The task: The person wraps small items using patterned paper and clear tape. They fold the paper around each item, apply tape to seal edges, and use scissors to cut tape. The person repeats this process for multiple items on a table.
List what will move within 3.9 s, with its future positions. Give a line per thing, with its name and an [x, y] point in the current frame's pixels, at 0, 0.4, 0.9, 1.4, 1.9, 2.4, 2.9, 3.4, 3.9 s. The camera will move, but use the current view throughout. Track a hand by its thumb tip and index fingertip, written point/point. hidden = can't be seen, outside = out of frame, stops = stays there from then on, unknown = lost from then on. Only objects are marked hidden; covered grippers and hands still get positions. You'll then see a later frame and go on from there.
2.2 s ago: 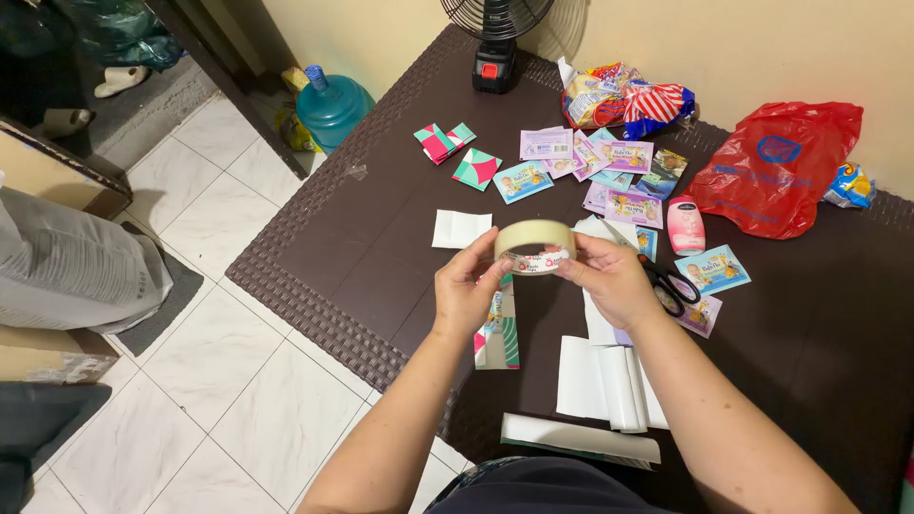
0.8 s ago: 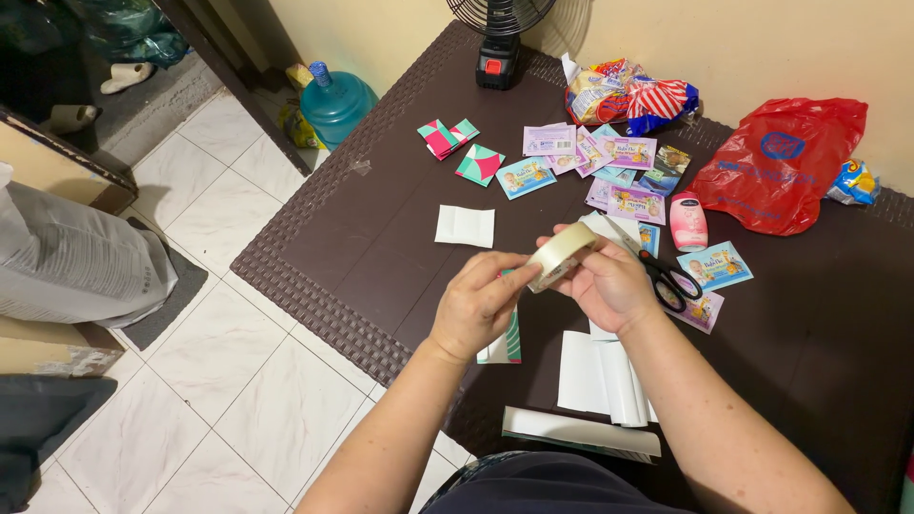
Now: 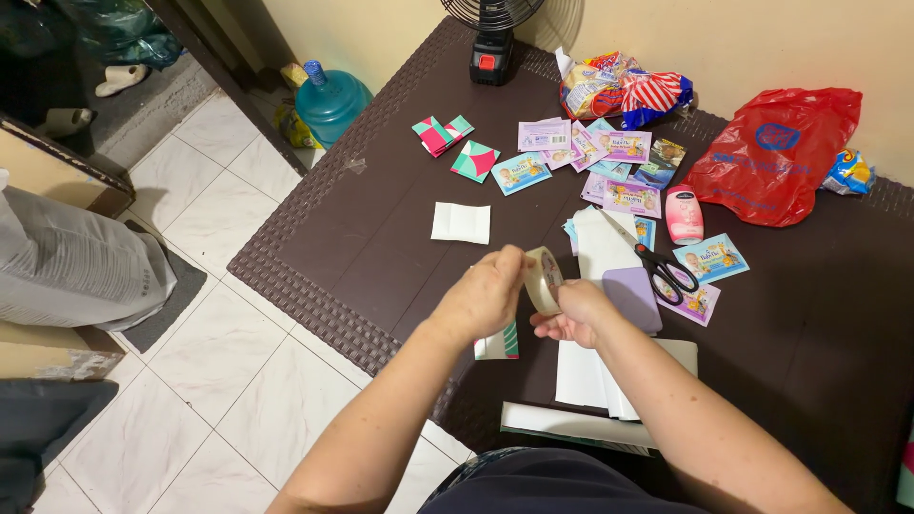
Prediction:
roll of clear tape: [543, 281] [546, 294] [529, 316] [529, 316] [531, 322] [535, 320] [552, 328] [542, 335] [531, 341]
black-handled scissors: [647, 257] [647, 257] [642, 252] [633, 269] [612, 297] [627, 291] [611, 308] [606, 303] [604, 304]
left hand: [519, 276]/[519, 263] [528, 250]/[522, 251] [529, 306]/[525, 275] [532, 304]/[529, 270] [536, 312]/[533, 276] [538, 299]/[537, 275] [544, 296]/[540, 295] [545, 299]/[541, 297] [548, 306]/[541, 306]
right hand: [550, 286]/[539, 297] [552, 285]/[553, 309] [655, 282]/[668, 273] [662, 322]/[658, 288] [637, 342]/[645, 311] [652, 335]/[654, 313] [647, 332]/[639, 312] [635, 336]/[637, 304] [634, 335]/[635, 310]

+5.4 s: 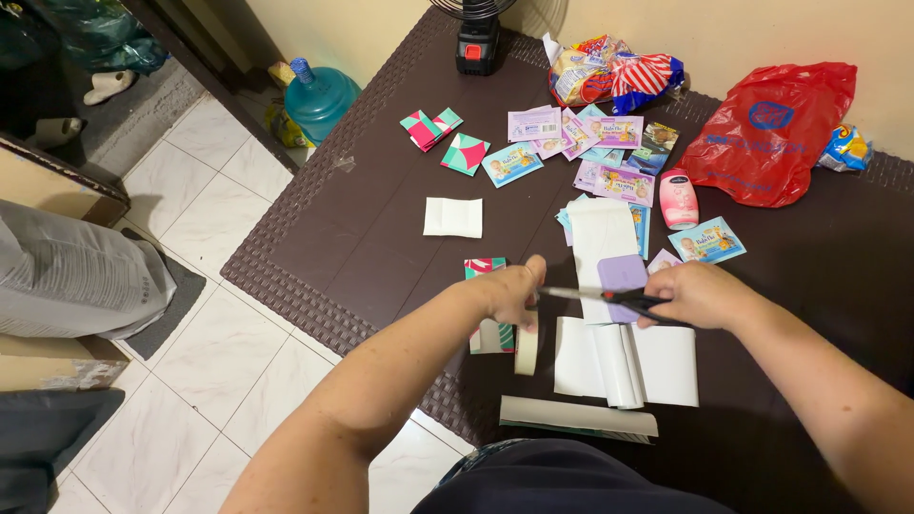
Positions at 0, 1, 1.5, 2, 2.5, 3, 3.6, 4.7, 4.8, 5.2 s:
black-handled scissors: [614, 297] [649, 256] stops
small strip of clear tape: [537, 290] [519, 255] [489, 239] [493, 269] [491, 268] [489, 269] [487, 270] hidden hidden hidden
left hand: [530, 329]/[534, 284] [511, 268]/[516, 238] [475, 304]/[476, 264] [475, 301]/[485, 273] [477, 301]/[487, 288] stops
right hand: [643, 320]/[653, 307] [531, 253]/[532, 253] [503, 282]/[503, 243] [505, 273]/[500, 265] [500, 271]/[502, 270] [495, 271]/[498, 269] [491, 278]/[499, 264] [492, 279]/[506, 240] [492, 267]/[509, 239] [497, 269]/[511, 242]

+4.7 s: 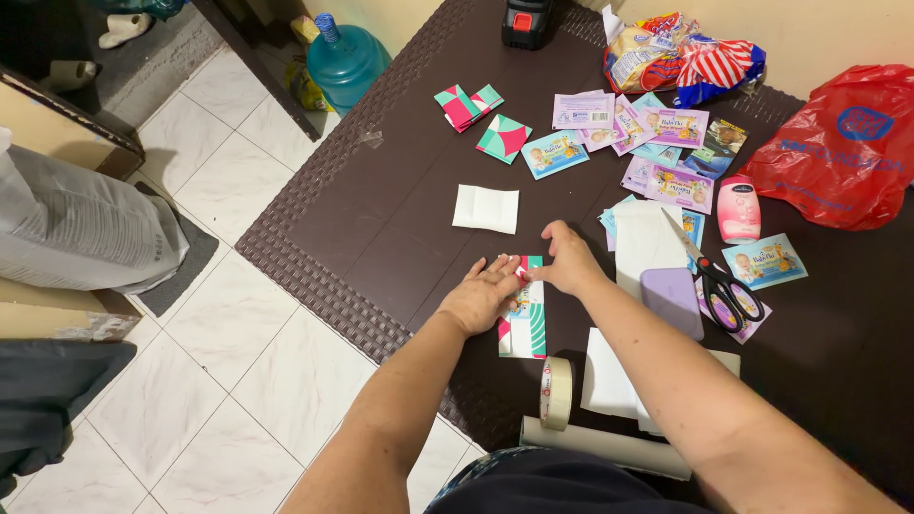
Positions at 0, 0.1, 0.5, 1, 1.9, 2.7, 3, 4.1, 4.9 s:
roll of clear tape: [556, 393] [556, 393] [556, 393] [556, 393] [575, 353] [575, 376] [561, 369] [568, 374] [557, 395]
black-handled scissors: [708, 271] [708, 271] [708, 271] [708, 271] [708, 271] [708, 271] [705, 264] [649, 342] [672, 264]
small strip of clear tape: hidden hidden hidden hidden hidden hidden hidden [575, 320] [558, 288]
left hand: [512, 301]/[523, 280] [509, 305]/[524, 281] [514, 304]/[524, 284] [520, 305]/[515, 297] [566, 370]/[565, 324] [580, 358]/[564, 316] [573, 354]/[560, 312] [581, 362]/[572, 312] [572, 347]/[553, 285]
right hand: [529, 278]/[547, 237] [530, 265]/[551, 236] [535, 267]/[553, 239] [599, 343]/[569, 312] [579, 313]/[558, 299] [610, 313]/[617, 288] [715, 298]/[732, 283] [679, 377]/[697, 360] [595, 278]/[590, 268]

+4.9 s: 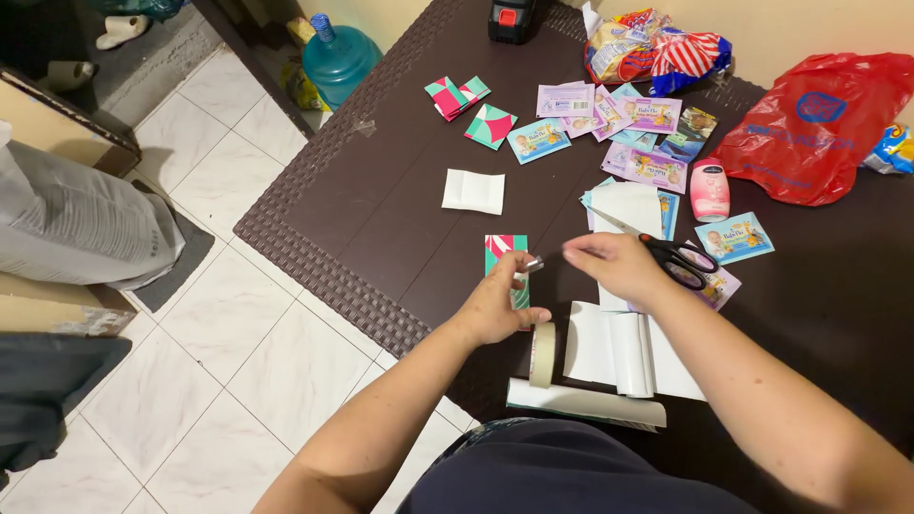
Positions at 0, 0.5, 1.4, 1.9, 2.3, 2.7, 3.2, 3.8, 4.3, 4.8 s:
small strip of clear tape: [536, 264] [502, 261] [499, 265] [496, 261] [497, 261] hidden hidden hidden hidden hidden
left hand: [549, 319]/[532, 262] [513, 276]/[507, 253] [489, 296]/[470, 249] [491, 293]/[470, 246] [492, 293]/[471, 247] [491, 292]/[480, 249] [490, 295]/[484, 253] [492, 296]/[483, 252] [493, 294]/[492, 258] [492, 297]/[486, 253]
right hand: [572, 258]/[568, 250] [517, 261]/[513, 258] [497, 259]/[505, 267] [492, 257]/[499, 261] [493, 257]/[501, 257] [491, 253]/[502, 257] [489, 258]/[506, 257] [499, 276]/[527, 270] [495, 256]/[512, 252] [498, 263]/[514, 256]

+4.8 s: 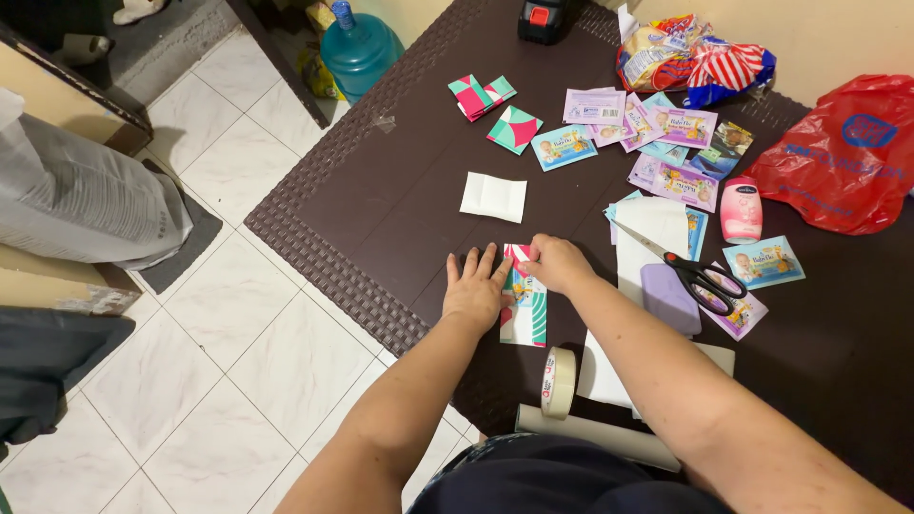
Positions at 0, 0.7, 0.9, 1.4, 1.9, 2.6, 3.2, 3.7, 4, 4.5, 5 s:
sachet in partly folded pink and green paper: [524, 296] [523, 290] [526, 292] [524, 291] [522, 293] [524, 293] [523, 290] [544, 280] [547, 259] [540, 287] [543, 294]
left hand: [515, 303]/[511, 257] [513, 300]/[510, 253] [513, 300]/[511, 254] [513, 299]/[510, 253] [511, 300]/[504, 256] [513, 304]/[504, 259] [508, 322]/[509, 307] [497, 300]/[486, 289] [508, 314]/[487, 292] [530, 282]/[503, 265] [520, 276]/[512, 254]
right hand: [521, 267]/[538, 261] [533, 277]/[544, 264] [536, 277]/[547, 263] [535, 276]/[547, 263] [531, 278]/[544, 266] [532, 278]/[545, 267] [558, 319]/[547, 301] [530, 322]/[535, 303] [541, 300]/[535, 260] [546, 271]/[553, 265] [539, 269]/[549, 246]

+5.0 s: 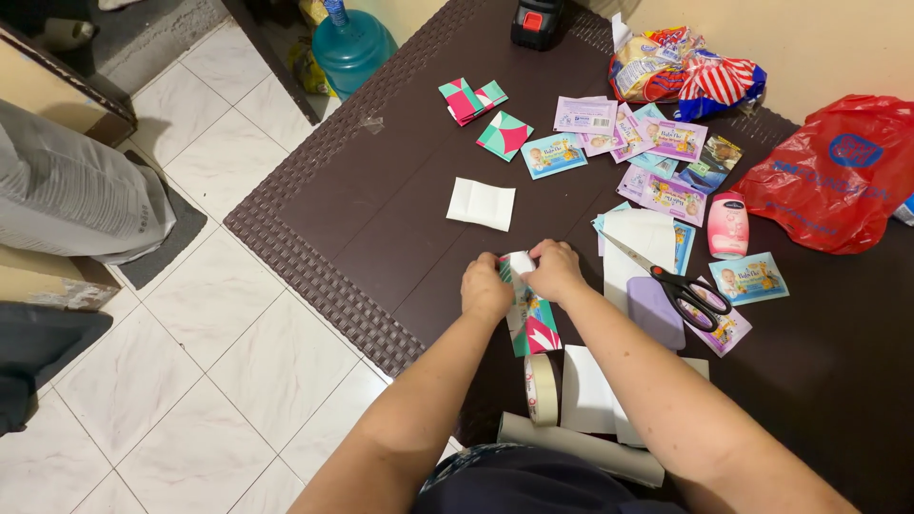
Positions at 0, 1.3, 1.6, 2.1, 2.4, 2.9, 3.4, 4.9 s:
left hand: [504, 286]/[497, 264] [503, 278]/[509, 270] [502, 283]/[517, 261] [516, 281]/[520, 257] [516, 280]/[518, 256] [504, 283]/[515, 267] [503, 280]/[514, 263] [516, 290]/[525, 259]
right hand: [523, 279]/[534, 256] [535, 273]/[525, 266] [533, 272]/[525, 265] [533, 266]/[527, 258] [535, 270]/[526, 260] [538, 276]/[525, 259] [544, 287]/[528, 259] [557, 294]/[543, 267]

